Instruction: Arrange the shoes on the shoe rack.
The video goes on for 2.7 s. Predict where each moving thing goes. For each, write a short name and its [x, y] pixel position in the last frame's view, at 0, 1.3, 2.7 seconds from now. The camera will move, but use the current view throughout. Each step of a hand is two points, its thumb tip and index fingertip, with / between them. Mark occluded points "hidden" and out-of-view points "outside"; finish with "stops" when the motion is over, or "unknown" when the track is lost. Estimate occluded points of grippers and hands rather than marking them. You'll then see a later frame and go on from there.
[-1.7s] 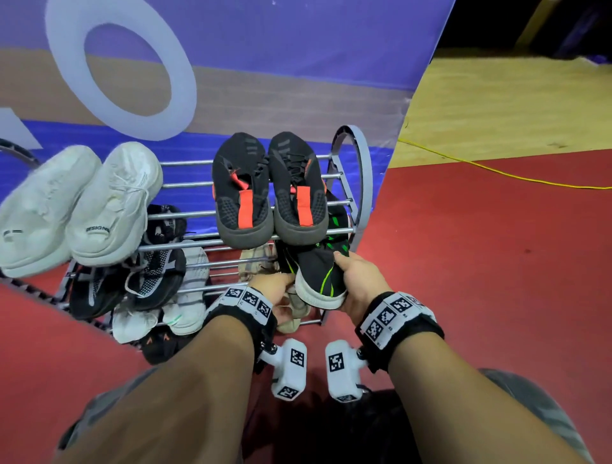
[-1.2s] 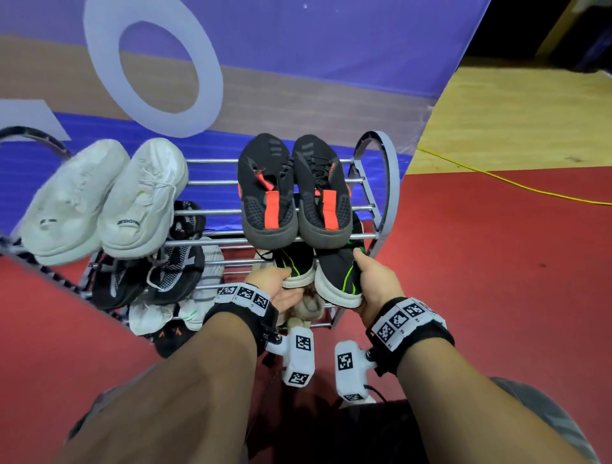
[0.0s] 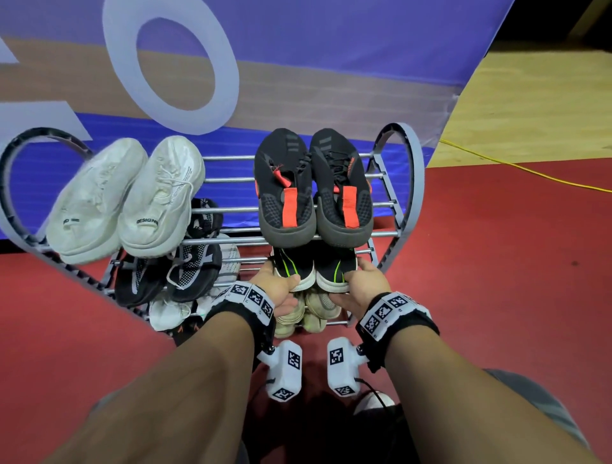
black patterned sneaker with white laces: [195, 256] [198, 267] [179, 345]
left hand: [298, 277]/[275, 263] [190, 286]/[186, 291] [101, 328]/[114, 330]
right hand: [330, 280]/[343, 261] [216, 291]/[218, 295] [200, 344]/[217, 352]

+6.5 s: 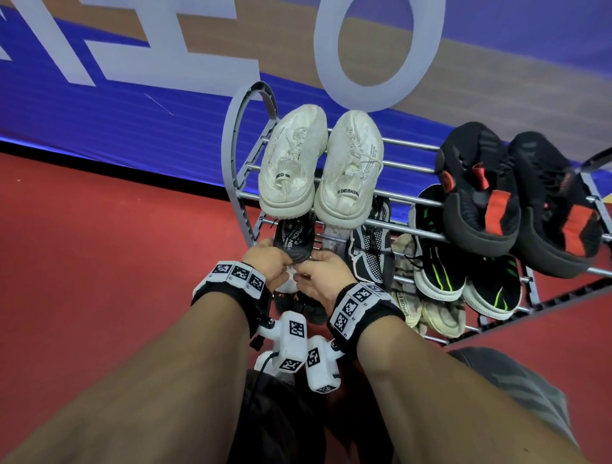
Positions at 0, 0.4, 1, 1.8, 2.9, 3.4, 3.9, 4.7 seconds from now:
black patterned sneaker with white laces: [370, 247] [370, 247] [378, 243] [380, 275] [344, 243] stops
left hand: [292, 266]/[290, 251] [314, 263]/[320, 261] [356, 266]/[366, 266] [324, 236]/[324, 250] [331, 268]/[336, 278] [289, 251]/[277, 247] [290, 250]/[277, 237] [290, 257]/[279, 236]
right hand: [295, 270]/[298, 262] [357, 305]/[359, 319] [375, 275]/[370, 280] [443, 284]/[441, 289] [347, 264]/[344, 281] [331, 258]/[339, 267] [339, 258]/[350, 250] [337, 253]/[349, 243]

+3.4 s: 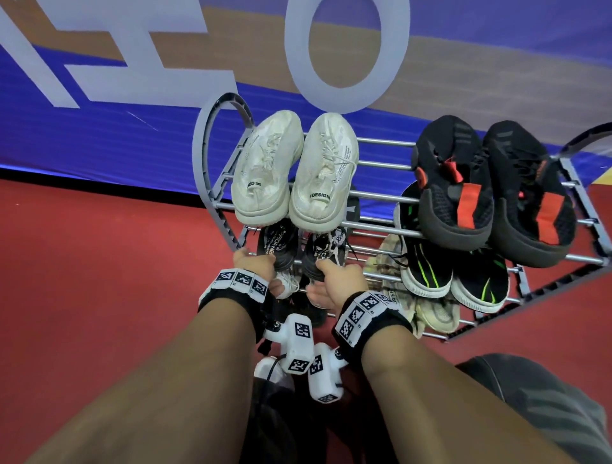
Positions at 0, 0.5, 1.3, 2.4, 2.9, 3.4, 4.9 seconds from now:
black patterned sneaker with white laces: [326, 247] [328, 245] [326, 246] [328, 230] stops
beige sneaker with lettered tab: [394, 277] [394, 277] [394, 277] [394, 277] [408, 299] [390, 285] [417, 303]
beige sneaker with lettered tab: [438, 312] [438, 312] [438, 312] [438, 312] [438, 312] [438, 312] [454, 311]
left hand: [274, 257]/[263, 254] [276, 256]/[263, 244] [276, 263]/[265, 243] [393, 310]/[395, 316] [366, 311]/[377, 311] [379, 303]/[379, 320] [388, 301]/[394, 305]
right hand: [316, 262]/[325, 271] [324, 261]/[335, 252] [322, 257]/[333, 246] [438, 338]/[442, 343] [397, 301]/[391, 317] [378, 312]/[369, 322] [468, 318]/[455, 317]

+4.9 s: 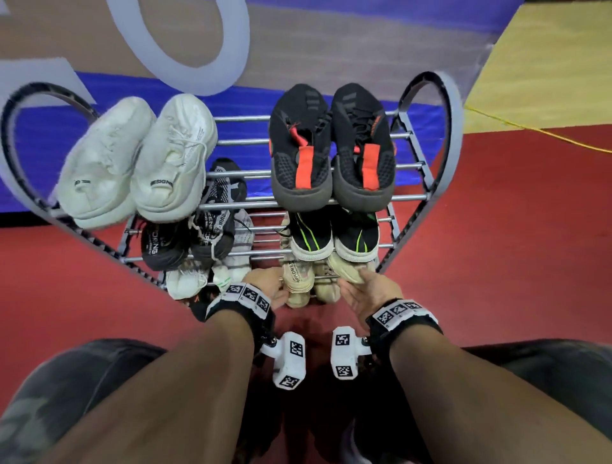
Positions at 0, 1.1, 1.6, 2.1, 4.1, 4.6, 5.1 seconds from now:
beige sneaker with lettered tab: [297, 268] [296, 267] [296, 267] [298, 270] [300, 249] stops
beige sneaker with lettered tab: [348, 267] [304, 309] [325, 283] [335, 278] [339, 267] stops
left hand: [285, 273]/[289, 275] [261, 290]/[258, 303] [321, 297]/[319, 296] [300, 286]/[294, 293] [229, 290]/[231, 290] unknown
right hand: [358, 270]/[349, 272] [353, 305]/[352, 317] [334, 287]/[330, 300] [335, 282]/[345, 276] [248, 279]/[242, 294] [228, 283]/[223, 296] [229, 292]/[228, 309]

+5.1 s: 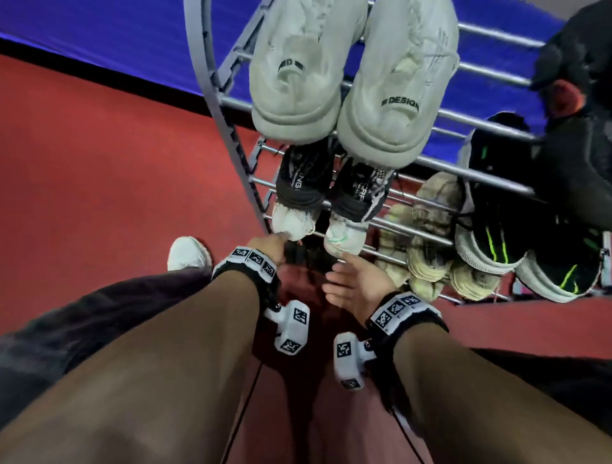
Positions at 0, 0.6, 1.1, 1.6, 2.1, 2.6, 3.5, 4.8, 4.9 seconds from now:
white sneaker with green marks: [294, 219] [275, 217] [280, 284] [343, 289] [320, 293] [307, 278] [297, 235] [315, 240] [314, 239]
white sneaker with green marks: [346, 232] [346, 232] [346, 232] [346, 232] [346, 232] [346, 232] [346, 232] [359, 252] [357, 250]
left hand: [288, 237]/[293, 240] [250, 242]/[253, 241] [185, 295]/[190, 299] [270, 252]/[272, 264] [260, 259]/[256, 251] [313, 305]/[310, 315] [287, 255]/[284, 241] [310, 262]/[299, 249] [306, 258]/[299, 243]
right hand: [342, 255]/[330, 271] [335, 259]/[324, 272] [368, 268]/[368, 273] [415, 288]/[401, 288] [363, 315]/[352, 327] [319, 305]/[308, 305] [367, 248]/[368, 264] [348, 286]/[355, 273] [348, 280]/[355, 263]

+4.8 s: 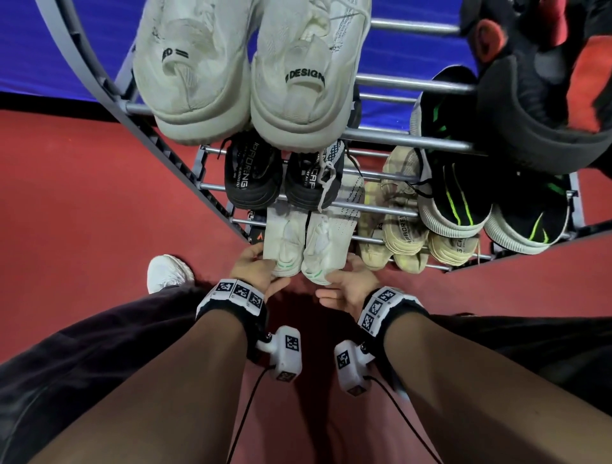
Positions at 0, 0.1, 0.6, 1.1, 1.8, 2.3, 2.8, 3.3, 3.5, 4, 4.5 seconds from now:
white sneaker with green marks: [285, 235] [284, 234] [271, 220] [270, 217] [276, 217] stops
white sneaker with green marks: [328, 239] [324, 238] [308, 221] [309, 220] [327, 214] stops
pale yellow shoe: [373, 230] [373, 230] [373, 230] [373, 230] [373, 230] [373, 230] [373, 230] [373, 230] [373, 230] [371, 225] [367, 246]
left hand: [284, 258]/[272, 247] [279, 255]/[270, 241] [273, 226]/[271, 222] [281, 225]/[275, 217] [287, 237]/[296, 237] [382, 242]/[386, 245] [410, 259]/[423, 270] [325, 276]/[331, 270] [319, 282]/[324, 279] [324, 280]/[329, 282] [364, 254]/[358, 270]
right hand: [326, 275]/[333, 261] [325, 270]/[331, 250] [307, 241]/[320, 226] [315, 237]/[319, 223] [333, 242]/[343, 228] [444, 270]/[438, 273] [462, 293]/[455, 297] [374, 270]/[374, 268] [364, 266]/[367, 265] [371, 257]/[371, 254] [361, 275]/[354, 276]

